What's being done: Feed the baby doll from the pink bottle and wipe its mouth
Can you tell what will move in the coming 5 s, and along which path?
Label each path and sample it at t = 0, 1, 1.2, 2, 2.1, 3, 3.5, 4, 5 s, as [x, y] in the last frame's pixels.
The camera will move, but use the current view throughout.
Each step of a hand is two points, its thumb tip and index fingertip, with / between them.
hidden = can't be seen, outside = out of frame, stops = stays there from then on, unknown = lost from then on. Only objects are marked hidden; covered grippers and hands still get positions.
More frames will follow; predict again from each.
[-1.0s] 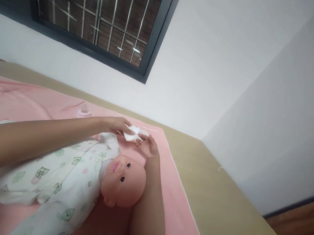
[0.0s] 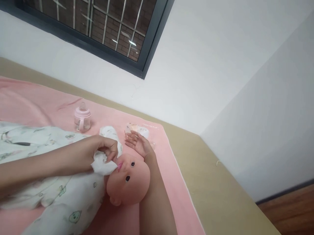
white wipe: [118, 144] [103, 177] [103, 173] [107, 166] [107, 165] [111, 157] [115, 169] [117, 162] [112, 159]

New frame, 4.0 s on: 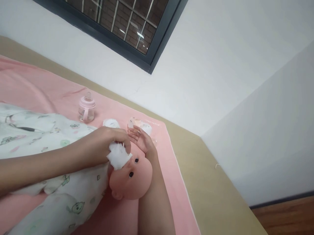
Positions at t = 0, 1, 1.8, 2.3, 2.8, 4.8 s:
white wipe: [119, 156] [114, 152] [122, 153] [124, 151] [116, 120] [138, 122]
left hand: [121, 153]/[125, 156] [110, 152]/[119, 159] [119, 152]/[124, 159] [120, 151]/[124, 157] [116, 123]/[114, 122] [89, 108]/[90, 95]
right hand: [139, 130]/[135, 127] [139, 129]/[135, 127] [139, 129]/[134, 127] [139, 129]/[134, 128] [141, 128]/[132, 127] [155, 135]/[155, 134]

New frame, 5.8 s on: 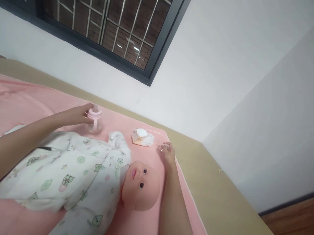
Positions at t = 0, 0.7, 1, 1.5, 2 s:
pink baby bottle: [95, 119] [121, 126] [121, 134] [121, 136] [125, 131]
clear bottle cap: [163, 149] [157, 127] [134, 132] [131, 134] [143, 128]
left hand: [97, 120]/[96, 114] [121, 134]/[127, 121] [130, 143]/[135, 124] [128, 144]/[134, 117] [128, 142]/[130, 106]
right hand: [162, 145]/[164, 144] [142, 130]/[152, 115] [123, 136]/[127, 123] [124, 141]/[123, 119] [125, 136]/[153, 104]

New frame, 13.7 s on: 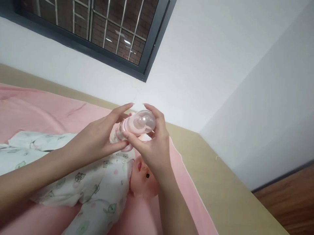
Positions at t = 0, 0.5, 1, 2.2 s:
pink baby bottle: [128, 129] [111, 112] [95, 121] [94, 124]
clear bottle cap: [145, 121] [170, 117] [161, 141] [160, 142]
left hand: [130, 138]/[132, 104] [110, 120]/[116, 105] [95, 118]/[95, 113] [100, 114]/[91, 103]
right hand: [126, 132]/[144, 104] [158, 120]/[173, 105] [156, 144]/[160, 138] [156, 140]/[163, 137]

